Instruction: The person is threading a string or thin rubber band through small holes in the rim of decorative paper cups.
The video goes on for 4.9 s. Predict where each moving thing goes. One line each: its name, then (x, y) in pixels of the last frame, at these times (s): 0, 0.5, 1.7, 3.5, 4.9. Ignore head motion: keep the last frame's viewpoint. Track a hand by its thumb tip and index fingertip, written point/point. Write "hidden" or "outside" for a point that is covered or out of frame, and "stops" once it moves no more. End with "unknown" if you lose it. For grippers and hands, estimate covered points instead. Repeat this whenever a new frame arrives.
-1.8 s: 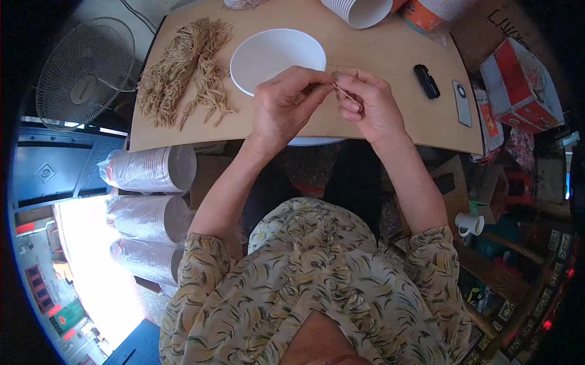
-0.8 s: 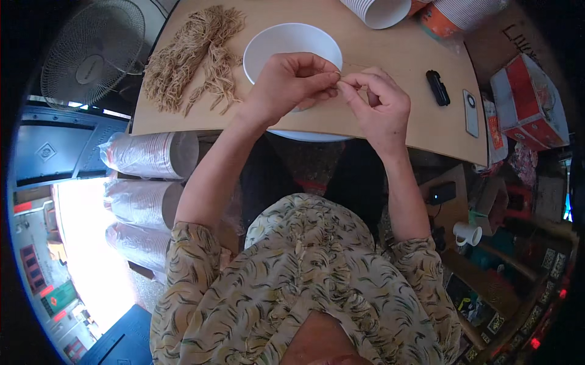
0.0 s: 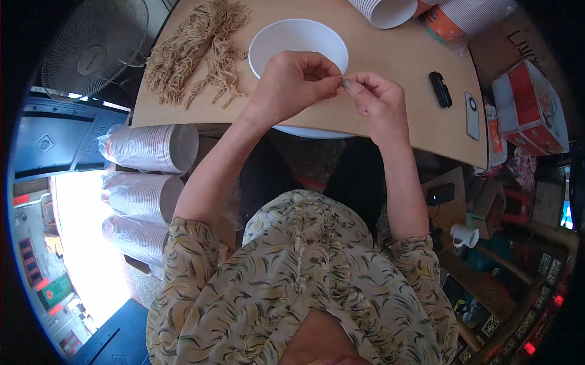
right hand: (347, 82)/(345, 83) (353, 79)/(351, 84) (348, 85)/(348, 81) (357, 90)/(355, 86) (356, 82)/(351, 84)

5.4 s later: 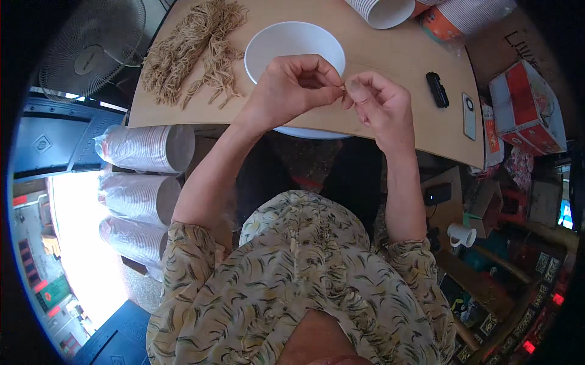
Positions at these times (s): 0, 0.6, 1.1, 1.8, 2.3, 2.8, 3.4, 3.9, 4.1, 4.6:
orange Halloween paper bucket with white interior: (294, 52) (294, 52) (294, 52) (294, 52) (294, 52) (294, 52) (294, 52) (275, 51) (292, 58) (283, 55)
tan twine string: (346, 88) (348, 87) (348, 88) (348, 86) (355, 83) (362, 103) (397, 105) (381, 76) (400, 76) (385, 68)
left hand: (339, 94)/(337, 83) (337, 92)/(336, 73) (337, 93)/(340, 68) (336, 90)/(342, 66) (336, 89)/(342, 63) (348, 97)/(350, 90) (318, 103)/(319, 80) (313, 89)/(320, 62) (291, 94)/(294, 57) (344, 135)/(342, 122)
right hand: (350, 84)/(345, 85) (360, 82)/(353, 85) (355, 84)/(350, 86) (355, 84)/(347, 86) (370, 78)/(363, 82) (372, 106)/(372, 106) (457, 128)/(445, 121) (409, 106)/(390, 108) (428, 95)/(413, 91) (414, 89)/(404, 88)

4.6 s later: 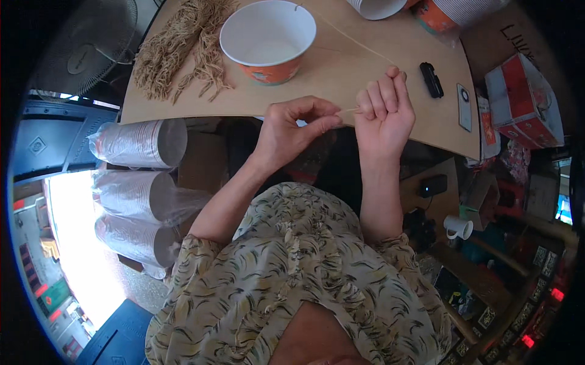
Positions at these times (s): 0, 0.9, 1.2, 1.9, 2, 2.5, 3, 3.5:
orange Halloween paper bucket with white interior: (270, 44) (270, 44) (270, 44) (275, 53) (277, 52) (280, 54) (288, 53) (304, 58)
tan twine string: (375, 55) (313, 135) (372, 50) (280, 60) (281, 60) (286, 60) (302, 79) (336, 93)
left hand: (334, 124)/(332, 111) (288, 142)/(293, 131) (234, 71)/(241, 56) (256, 52)/(254, 42) (260, 52)/(258, 41) (269, 59)/(267, 52) (295, 77)/(298, 73) (302, 94)/(307, 90)
right hand: (405, 76)/(394, 74) (323, 137)/(323, 134) (380, 55)/(377, 50) (283, 68)/(286, 62) (285, 68)/(288, 62) (292, 69)/(294, 64) (305, 87)/(310, 82) (357, 89)/(357, 84)

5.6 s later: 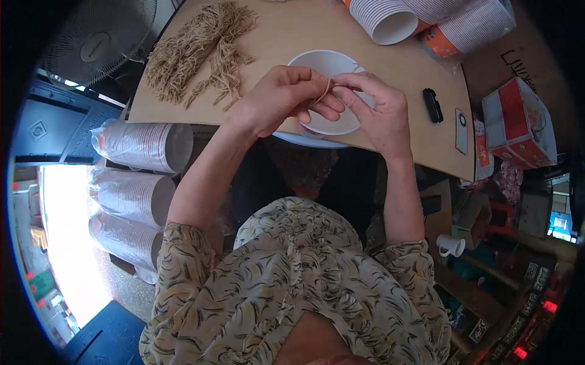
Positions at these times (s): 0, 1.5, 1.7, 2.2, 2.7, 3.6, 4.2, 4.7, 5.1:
left hand: (323, 79)/(332, 89) (317, 92)/(319, 78) (319, 90)/(322, 77) (310, 86)/(309, 82) (312, 85)/(314, 83) (318, 93)/(317, 88) (320, 93)/(321, 88) (321, 94)/(323, 86) (319, 102)/(319, 93)
right hand: (341, 91)/(338, 76) (338, 72)/(329, 72) (334, 77)/(326, 77) (339, 72)/(330, 70) (322, 99)/(328, 87) (327, 94)/(327, 93) (338, 91)/(332, 89) (333, 88)/(327, 82) (331, 97)/(328, 95)

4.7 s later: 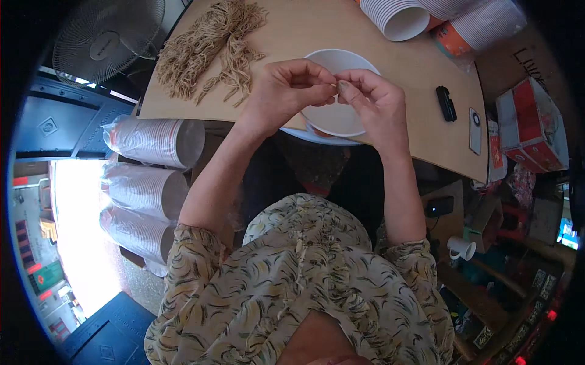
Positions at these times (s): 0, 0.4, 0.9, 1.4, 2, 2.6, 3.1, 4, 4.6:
left hand: (331, 90)/(334, 82) (330, 99)/(330, 89) (332, 95)/(332, 87) (331, 98)/(331, 90) (332, 95)/(333, 88) (328, 90)/(331, 86) (326, 90)/(333, 83) (325, 96)/(328, 94) (318, 95)/(322, 93)
right hand: (344, 84)/(338, 78) (342, 94)/(339, 91) (352, 88)/(346, 86) (345, 96)/(343, 95) (346, 91)/(341, 91) (354, 81)/(343, 84) (349, 87)/(343, 88) stops

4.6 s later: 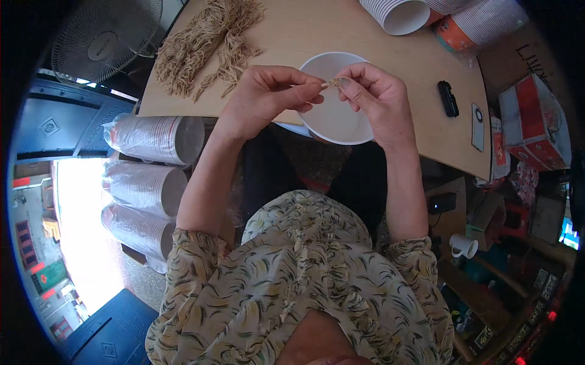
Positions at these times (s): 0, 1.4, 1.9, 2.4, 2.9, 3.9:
orange Halloween paper bucket with white interior: (339, 99) (339, 99) (339, 99) (339, 99) (339, 99) (300, 65)
tan twine string: (331, 84) (329, 83) (339, 78) (342, 78) (338, 73) (229, 48)
left hand: (313, 89)/(318, 88) (307, 81)/(311, 85) (330, 86)/(329, 82) (325, 84)/(324, 80) (312, 83)/(312, 77) (274, 91)/(283, 83)
right hand: (343, 81)/(337, 82) (341, 77)/(336, 80) (348, 74)/(342, 77) (349, 76)/(348, 74) (367, 74)/(360, 77) (386, 96)/(381, 13)

